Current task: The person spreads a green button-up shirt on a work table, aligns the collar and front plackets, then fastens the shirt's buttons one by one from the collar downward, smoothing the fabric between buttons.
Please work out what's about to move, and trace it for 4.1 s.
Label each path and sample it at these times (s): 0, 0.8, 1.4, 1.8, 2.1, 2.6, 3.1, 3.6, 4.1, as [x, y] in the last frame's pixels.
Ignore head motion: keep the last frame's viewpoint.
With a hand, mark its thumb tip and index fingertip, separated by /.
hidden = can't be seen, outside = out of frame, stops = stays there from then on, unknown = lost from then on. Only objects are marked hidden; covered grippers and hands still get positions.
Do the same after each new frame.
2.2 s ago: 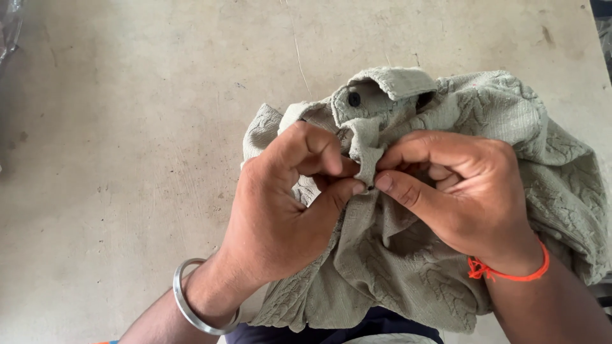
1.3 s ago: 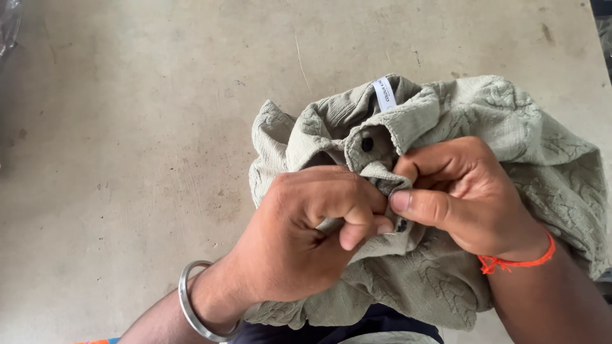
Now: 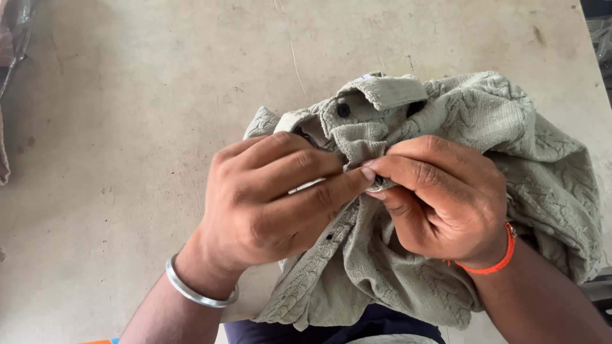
green cable-textured button-up shirt: [387, 229] [387, 228] [385, 228] [385, 223] [391, 223] [391, 223] [387, 227] [370, 222] [383, 250]
left hand: [356, 185]/[369, 171] [354, 172]/[350, 157] [370, 198]/[356, 184] [374, 195]/[364, 178] [373, 199]/[382, 172] [348, 181]/[358, 164] [355, 181]/[371, 170] [329, 157]/[337, 153] [321, 164]/[344, 120]
right hand: [372, 178]/[375, 158] [367, 175]/[376, 153] [376, 169]/[398, 169] [393, 165]/[408, 163] [388, 168]/[401, 166] [400, 188]/[398, 176] [375, 175]/[387, 168] [355, 246]/[396, 223] [364, 198]/[376, 201]

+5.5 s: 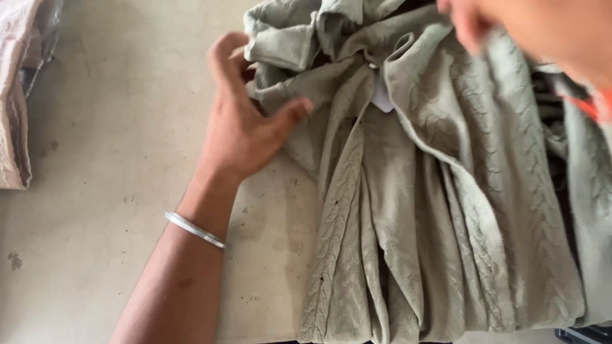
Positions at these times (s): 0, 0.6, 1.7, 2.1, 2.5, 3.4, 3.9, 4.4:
green cable-textured button-up shirt: [435, 153] [423, 174] [431, 227] [447, 235] [428, 229] [422, 226] [419, 226] [402, 175]
left hand: [288, 84]/[241, 44] [227, 86]/[208, 33] [319, 334]/[284, 297] outside/[404, 331] outside/[409, 332] [302, 227]/[305, 178] [307, 208]/[323, 198] [307, 211]/[318, 195]

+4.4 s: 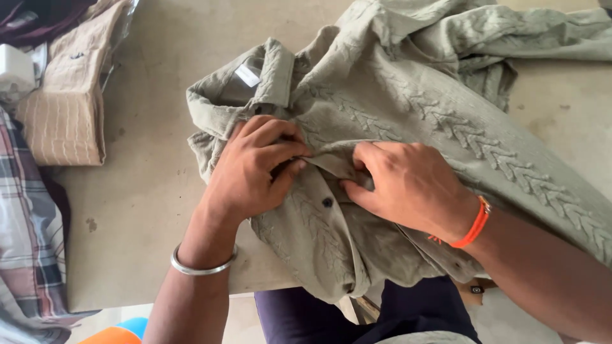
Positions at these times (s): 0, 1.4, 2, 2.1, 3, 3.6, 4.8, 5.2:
green cable-textured button-up shirt: [373, 136] [379, 154] [386, 161] [388, 162] [392, 159] [393, 160] [389, 159] [388, 158]
left hand: [295, 166]/[303, 153] [325, 218]/[324, 212] [340, 222]/[333, 212] [337, 219]/[330, 213] [338, 215]/[333, 211] [341, 213]/[330, 212] [337, 208]/[333, 174] [340, 206]/[334, 176]
right hand: [347, 187]/[366, 168] [354, 199]/[363, 194] [354, 214]/[361, 204] [355, 212]/[365, 205] [362, 210]/[371, 205] [362, 207]/[369, 202] [367, 206]/[365, 208] [368, 208]/[366, 208]

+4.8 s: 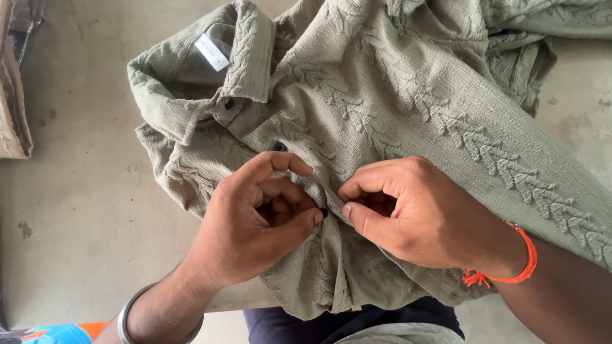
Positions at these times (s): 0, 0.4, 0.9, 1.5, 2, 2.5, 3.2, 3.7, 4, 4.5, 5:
green cable-textured button-up shirt: [373, 153] [372, 151] [370, 152] [373, 154] [373, 153] [372, 152] [376, 151] [374, 151] [376, 149] [372, 150] [335, 168]
left hand: [312, 218]/[305, 174] [315, 215]/[306, 177] [316, 218]/[316, 185] [313, 219]/[320, 186] [322, 223]/[315, 187] [327, 228]/[321, 204] [315, 210]/[311, 202] [307, 212]/[309, 204] [311, 211]/[309, 204] [308, 206]/[312, 186] [291, 185]/[286, 166]
right hand: [348, 213]/[346, 213] [348, 215]/[347, 213] [342, 222]/[351, 216] [333, 224]/[340, 208] [335, 223]/[338, 208] [338, 218]/[336, 206] [337, 208]/[346, 200] [342, 200]/[349, 195] [339, 200]/[347, 194] [334, 199]/[347, 194] [348, 198]/[354, 175]

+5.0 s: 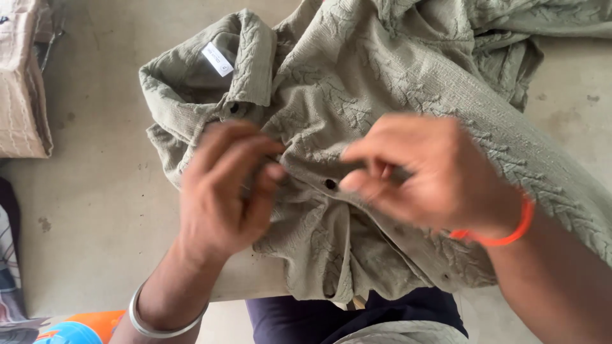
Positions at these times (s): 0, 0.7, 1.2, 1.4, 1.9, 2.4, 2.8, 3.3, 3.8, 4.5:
green cable-textured button-up shirt: [335, 158] [357, 160] [365, 136] [370, 130] [364, 115] [392, 116] [402, 121] [404, 124] [416, 127] [410, 124]
left hand: [293, 175]/[289, 156] [267, 66]/[249, 18] unknown
right hand: [346, 186]/[353, 165] [366, 154]/[344, 81] [374, 120]/[361, 39] [376, 117]/[365, 39] [372, 112]/[374, 36] [405, 176]/[436, 166] [407, 270]/[438, 243] [497, 280]/[523, 260] [454, 293]/[464, 294] [420, 278]/[433, 271]

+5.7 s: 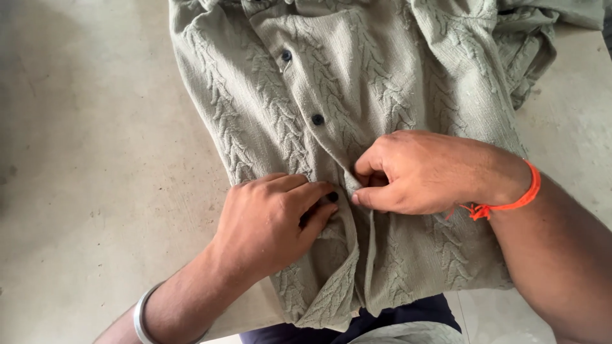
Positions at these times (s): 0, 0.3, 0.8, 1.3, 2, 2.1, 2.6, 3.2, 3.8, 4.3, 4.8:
left hand: [331, 209]/[325, 194] [332, 205]/[324, 199] [325, 203]/[320, 200] [331, 201]/[319, 201] [330, 197]/[326, 200] [330, 196]/[326, 200] [326, 196]/[325, 196] [339, 200]/[330, 196] [326, 199]/[320, 200] [338, 201]/[331, 199] [335, 204]/[331, 198]
right hand: [355, 200]/[381, 199] [360, 195]/[391, 203] [352, 196]/[375, 206] [348, 205]/[387, 202] [360, 201]/[361, 204] [362, 200]/[365, 202] [346, 207]/[352, 198] [338, 203]/[349, 195] [345, 209]/[349, 196] [349, 196]/[348, 181] [345, 197]/[341, 177]

